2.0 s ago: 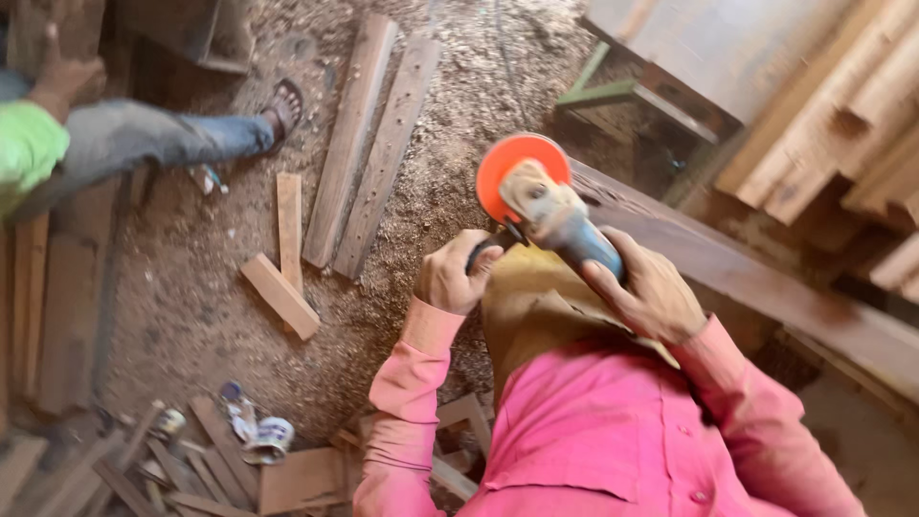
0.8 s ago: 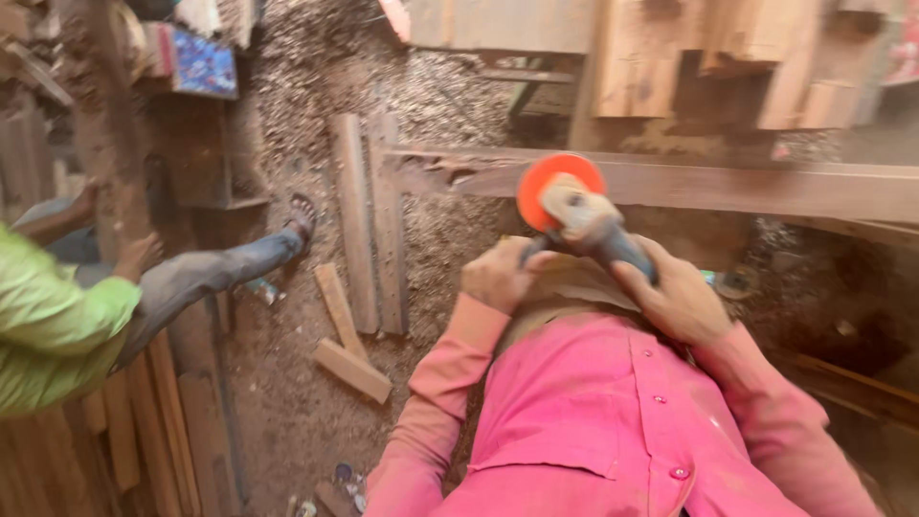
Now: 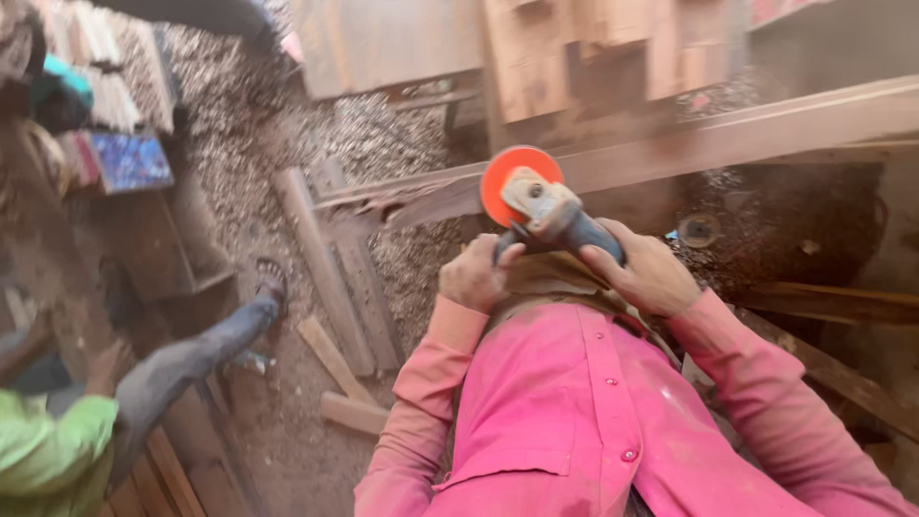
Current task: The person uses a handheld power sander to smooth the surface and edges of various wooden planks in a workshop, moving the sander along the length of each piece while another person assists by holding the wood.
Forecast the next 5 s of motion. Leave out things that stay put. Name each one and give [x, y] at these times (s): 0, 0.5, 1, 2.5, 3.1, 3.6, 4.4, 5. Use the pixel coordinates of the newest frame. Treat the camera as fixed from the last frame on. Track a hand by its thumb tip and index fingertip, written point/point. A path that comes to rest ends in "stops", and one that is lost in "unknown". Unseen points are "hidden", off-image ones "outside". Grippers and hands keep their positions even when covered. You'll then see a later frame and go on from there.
angle grinder sander with orange disc: [549, 210] [743, 195] [771, 190] outside outside [896, 250] [910, 314] [762, 242]
long wooden plank with row of drilled holes: [617, 161] [617, 161] [617, 161] [617, 161] [617, 161] [683, 159] [699, 150] [699, 166]
left hand: [518, 248]/[496, 248] [693, 226]/[659, 213] [718, 221]/[689, 213] outside/[892, 140] [909, 165]/[871, 149] [719, 199]/[718, 133] [651, 196]/[679, 151] [591, 233]/[572, 194]
right hand: [588, 253]/[595, 225] [778, 248]/[769, 234] [823, 243]/[808, 219] outside outside [870, 316]/[880, 300] [853, 363]/[858, 356] [752, 317]/[772, 278]

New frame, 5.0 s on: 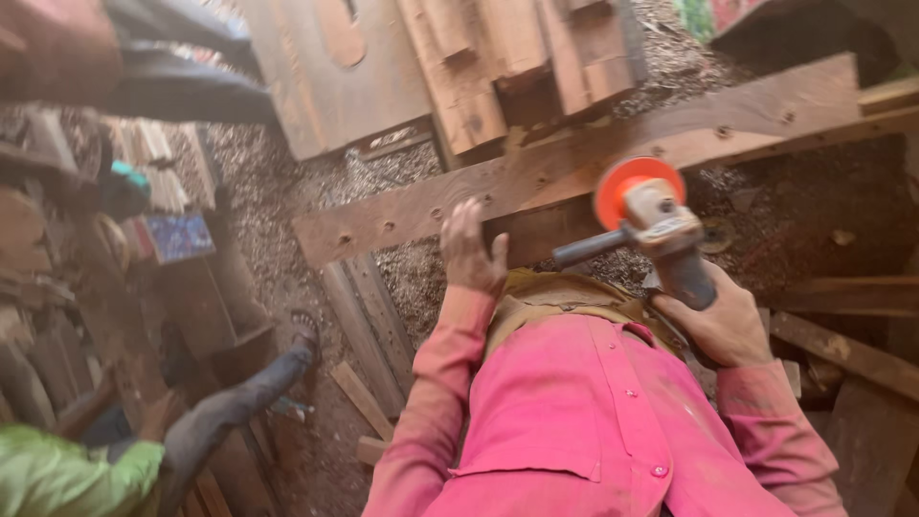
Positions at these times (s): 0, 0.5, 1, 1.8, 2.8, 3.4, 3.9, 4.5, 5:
angle grinder sander with orange disc: [662, 227] [389, 263] [339, 274] [350, 272] [385, 249] [550, 230] [557, 224] [341, 239] [354, 221]
long wooden plank with row of drilled holes: [567, 167] [413, 252] [413, 252] [413, 252] [413, 252] [564, 204] [572, 197] stops
left hand: [505, 238]/[477, 206] [371, 310]/[366, 301] [328, 321]/[330, 315] [343, 319]/[340, 314] [369, 294]/[362, 286] [494, 264]/[521, 265] [525, 225]/[546, 229] [324, 286]/[324, 277] [342, 268]/[336, 268]
right hand: [660, 298]/[683, 260] [412, 294]/[426, 260] [361, 298]/[380, 269] [373, 298]/[391, 269] [412, 277]/[429, 249] [567, 304]/[581, 253] [575, 304]/[586, 255] [363, 283]/[383, 241] [373, 249]/[392, 221]

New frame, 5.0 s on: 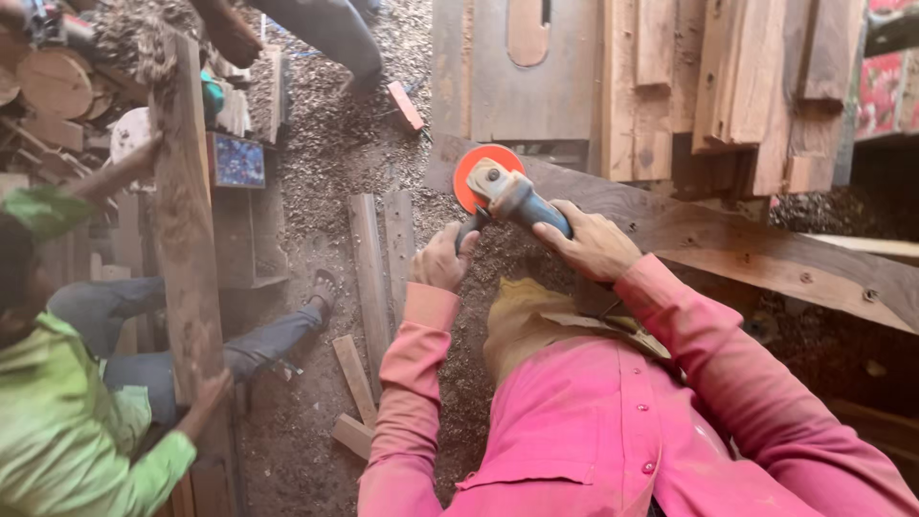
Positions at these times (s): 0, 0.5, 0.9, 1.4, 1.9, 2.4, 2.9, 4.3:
angle grinder sander with orange disc: [508, 192] [618, 216] [695, 235] [628, 224] [476, 180] [543, 203] [609, 243] [787, 317]
left hand: [471, 234]/[457, 231] [572, 249]/[553, 240] [641, 261]/[618, 253] [580, 254]/[562, 245] [447, 216]/[433, 214] [502, 239]/[486, 233] [564, 274]/[547, 260] [730, 328]/[717, 308]
right hand: [540, 228]/[549, 205] [651, 258]/[656, 238] [723, 282]/[729, 265] [658, 270]/[665, 247] [506, 213]/[520, 194] [574, 242]/[583, 223] [642, 288]/[649, 264] [813, 372]/[812, 348]

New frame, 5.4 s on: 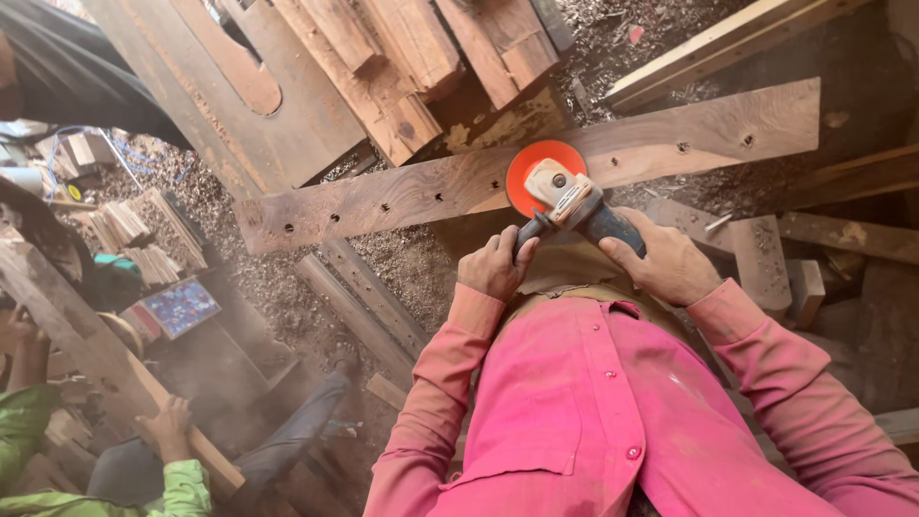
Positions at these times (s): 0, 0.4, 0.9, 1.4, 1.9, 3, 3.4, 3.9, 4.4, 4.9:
angle grinder sander with orange disc: [570, 200] [661, 187] [797, 181] [803, 147] [843, 146] [603, 178] [430, 216] [450, 217] [471, 212] [564, 187]
left hand: [534, 242]/[515, 235] [611, 225]/[587, 214] [736, 204]/[709, 190] [746, 159]/[715, 151] [773, 159]/[736, 153] [561, 222]/[542, 214] [412, 258]/[399, 259] [428, 259]/[415, 257] [447, 252]/[432, 251] [527, 225]/[507, 220]
right hand: [608, 244]/[616, 214] [691, 237]/[701, 211] [815, 240]/[819, 228] [819, 201]/[814, 195] [849, 204]/[845, 198] [641, 231]/[649, 202] [460, 249]/[471, 214] [477, 254]/[489, 223] [501, 249]/[510, 215] [597, 231]/[609, 202]

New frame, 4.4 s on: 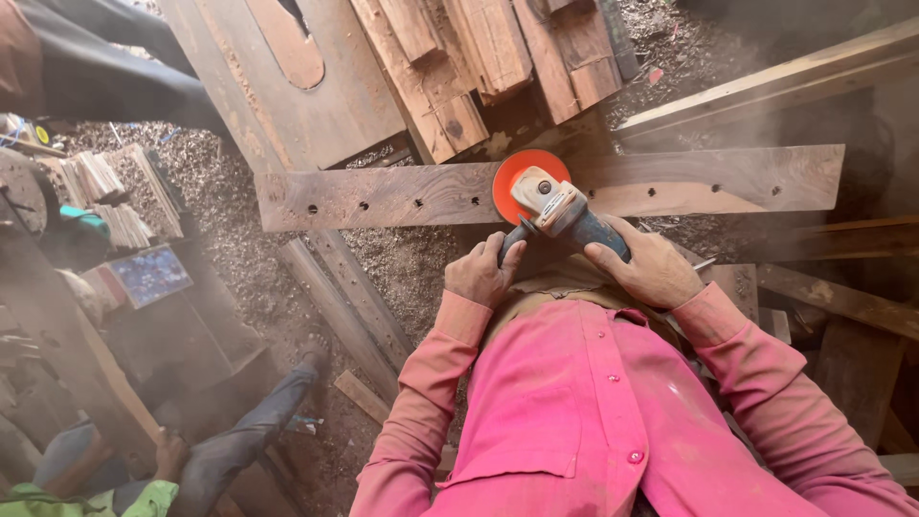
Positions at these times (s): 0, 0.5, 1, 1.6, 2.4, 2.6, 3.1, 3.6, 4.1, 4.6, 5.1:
angle grinder sander with orange disc: [557, 207] [652, 197] [664, 204] [319, 200] [280, 203] [300, 204] [347, 201] [404, 200] [487, 203] [472, 222] [257, 233]
left hand: [521, 245]/[501, 242] [607, 229]/[583, 222] [617, 235]/[589, 221] [305, 246]/[309, 249] [268, 247]/[273, 254] [286, 249]/[288, 253] [331, 244]/[325, 248] [380, 242]/[369, 243] [448, 238]/[434, 232] [439, 257]/[425, 249] [244, 276]/[252, 277]
right hand: [592, 248]/[597, 216] [684, 244]/[690, 217] [685, 258]/[693, 233] [349, 231]/[364, 199] [303, 231]/[325, 200] [326, 235]/[345, 201] [372, 235]/[386, 203] [432, 238]/[447, 206] [515, 245]/[531, 215] [500, 266]/[513, 231] [282, 260]/[303, 230]

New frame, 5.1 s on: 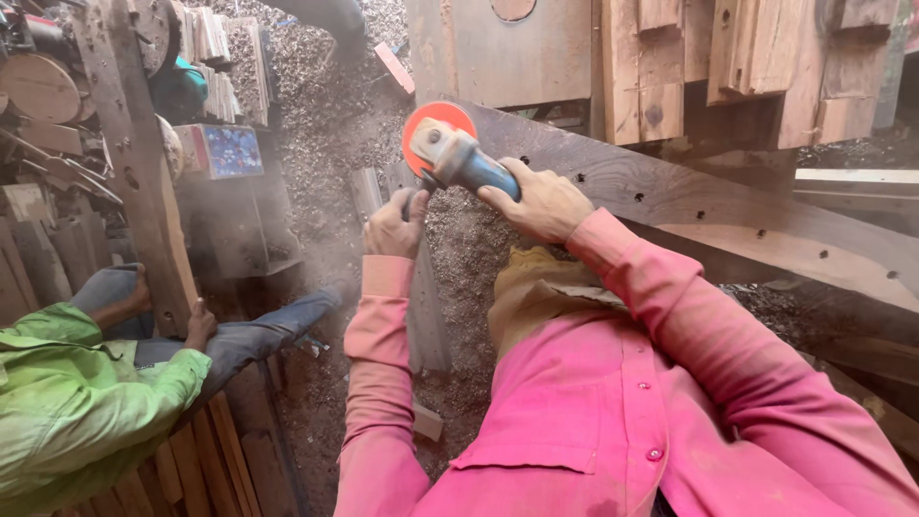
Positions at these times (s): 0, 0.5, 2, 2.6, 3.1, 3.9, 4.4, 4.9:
angle grinder sander with orange disc: [455, 157] [561, 198] outside outside outside outside outside outside
long wooden plank with row of drilled holes: [668, 197] [668, 197] [751, 216] [695, 232] [664, 222] outside outside outside
left hand: [423, 195]/[415, 198] [520, 232]/[505, 225] [661, 141]/[624, 122] [535, 180]/[530, 162] [627, 166]/[589, 138] outside outside [889, 174]/[866, 161]
right hand: [484, 195]/[501, 172] [592, 246]/[601, 216] [910, 472]/[906, 471] outside outside outside outside outside

